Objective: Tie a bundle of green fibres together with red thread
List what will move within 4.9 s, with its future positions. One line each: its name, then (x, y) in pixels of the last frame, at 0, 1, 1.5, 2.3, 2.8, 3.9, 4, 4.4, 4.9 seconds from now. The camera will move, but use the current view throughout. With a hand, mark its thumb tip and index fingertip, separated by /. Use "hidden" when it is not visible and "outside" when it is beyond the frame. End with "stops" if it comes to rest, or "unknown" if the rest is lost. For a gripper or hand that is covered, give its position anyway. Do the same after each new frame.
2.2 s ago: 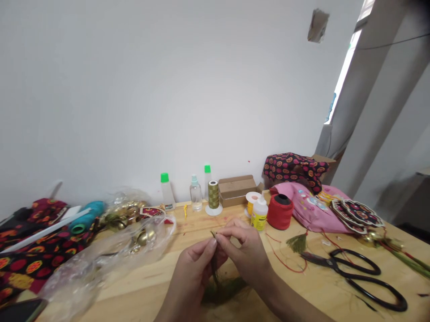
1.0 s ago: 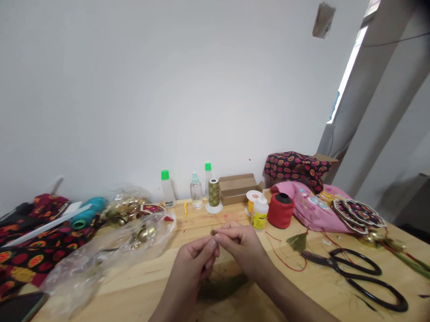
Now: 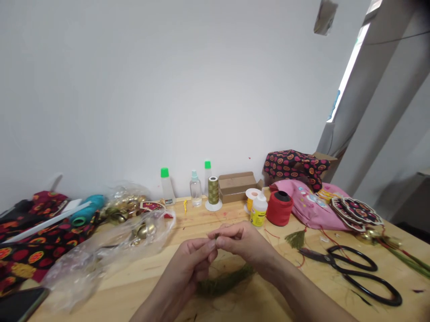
small green fibre bundle: (212, 241) (213, 233) (213, 233) (213, 234) (214, 237) (212, 233) (211, 231) (198, 243) (159, 246)
left hand: (218, 238)/(211, 260) (212, 233)/(215, 252) (213, 234)/(212, 254) (216, 234)/(210, 256) (214, 235)/(212, 259) (214, 234)/(217, 238) (211, 233)/(214, 231) (199, 227)/(201, 227) (136, 220)/(124, 221)
right hand: (216, 242)/(210, 240) (215, 233)/(213, 233) (214, 235)/(214, 232) (214, 236)/(213, 244) (215, 233)/(216, 244) (226, 214)/(213, 223) (220, 221)/(207, 227) (200, 251)/(203, 273) (213, 245)/(209, 261)

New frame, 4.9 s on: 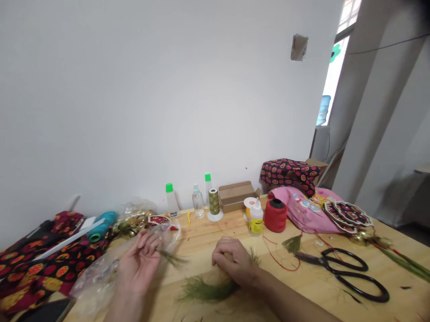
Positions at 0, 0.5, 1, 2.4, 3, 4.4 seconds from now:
small green fibre bundle: (168, 257) (173, 265) (183, 265) (201, 250) (208, 250) (208, 252)
left hand: (148, 234)/(138, 236) (160, 234)/(152, 236) (174, 235)/(165, 237) (205, 241)/(209, 245) (212, 244)/(215, 250) (208, 244)/(213, 256)
right hand: (215, 254)/(212, 268) (218, 278)/(225, 273) (227, 243)/(226, 249) (220, 232)/(224, 238) (219, 240)/(223, 245) (248, 218)/(251, 228)

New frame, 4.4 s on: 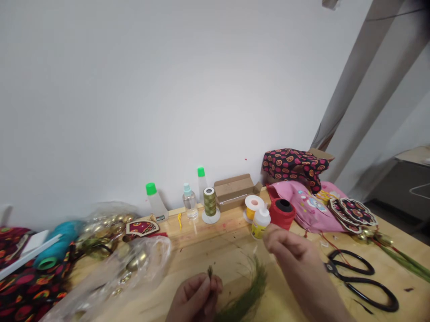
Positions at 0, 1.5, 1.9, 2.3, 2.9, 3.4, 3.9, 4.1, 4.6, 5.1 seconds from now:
small green fibre bundle: (210, 284) (213, 286) (214, 287) (214, 287) (210, 297) (200, 294) (193, 295) (208, 294) (212, 289) (214, 279)
left hand: (209, 275)/(217, 287) (216, 280)/(221, 287) (219, 282)/(223, 293) (219, 282)/(223, 293) (216, 277)/(219, 278) (197, 273)/(198, 272) (191, 268)/(193, 268) (211, 270)/(218, 271) (216, 273)/(220, 278) (219, 275)/(221, 289)
right hand: (266, 246)/(271, 260) (218, 284)/(221, 286) (219, 285)/(217, 285) (222, 283)/(222, 290) (227, 266)/(227, 276) (216, 290)/(212, 297) (227, 280)/(228, 289) (217, 277)/(214, 283) (216, 268)/(211, 273) (217, 265)/(214, 276)

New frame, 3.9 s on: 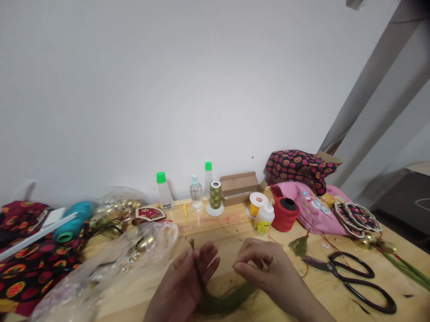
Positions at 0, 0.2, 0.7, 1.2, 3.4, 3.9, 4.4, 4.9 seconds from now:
small green fibre bundle: (200, 275) (213, 276) (217, 273) (219, 263) hidden hidden (209, 306) (220, 303)
left hand: (198, 252)/(200, 251) (216, 255)/(223, 256) (221, 258)/(224, 263) (224, 260)/(226, 273) unknown
right hand: (232, 265)/(233, 273) (223, 262)/(220, 267) (221, 254)/(216, 258) (222, 251)/(218, 262) (257, 291)/(255, 297) (242, 277)/(237, 280) (233, 263)/(232, 269) (226, 284)/(229, 293)

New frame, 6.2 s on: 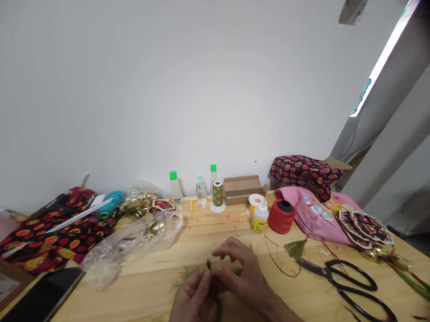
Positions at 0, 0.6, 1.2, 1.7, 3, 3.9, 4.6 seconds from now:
small green fibre bundle: (210, 277) (213, 286) (156, 295) (174, 269) (189, 263) (204, 260) (203, 260)
left hand: (215, 273)/(217, 270) (220, 274)/(217, 301) (160, 249)/(164, 245) (178, 229)/(181, 230) (197, 245)/(200, 247) (209, 246)/(216, 242) (209, 246)/(217, 242)
right hand: (216, 269)/(214, 263) (219, 271)/(218, 277) (253, 229)/(248, 234) (220, 275)/(218, 278) (212, 248)/(217, 243) (211, 252)/(212, 248) (209, 256)/(208, 249)

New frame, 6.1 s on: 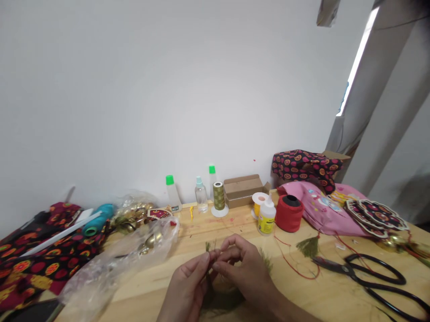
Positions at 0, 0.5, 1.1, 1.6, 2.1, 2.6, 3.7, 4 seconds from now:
small green fibre bundle: (208, 270) (207, 271) (210, 274) (211, 271) (204, 268) (215, 279) (195, 275) (204, 276)
short red thread: (214, 253) (212, 253) (216, 256) (216, 261) (210, 259) (222, 264) (203, 264) (212, 258)
left hand: (211, 253)/(220, 247) (209, 253)/(218, 248) (214, 259)/(224, 254) (215, 256)/(224, 255) (206, 252)/(213, 250) (226, 270)/(228, 275) (201, 256)/(209, 256) (210, 257)/(218, 258)
right hand: (216, 266)/(223, 253) (217, 275)/(219, 255) (218, 262)/(222, 235) (218, 276)/(221, 225) (214, 279)/(211, 249) (222, 252)/(218, 258) (209, 253)/(207, 263) (217, 249)/(214, 255)

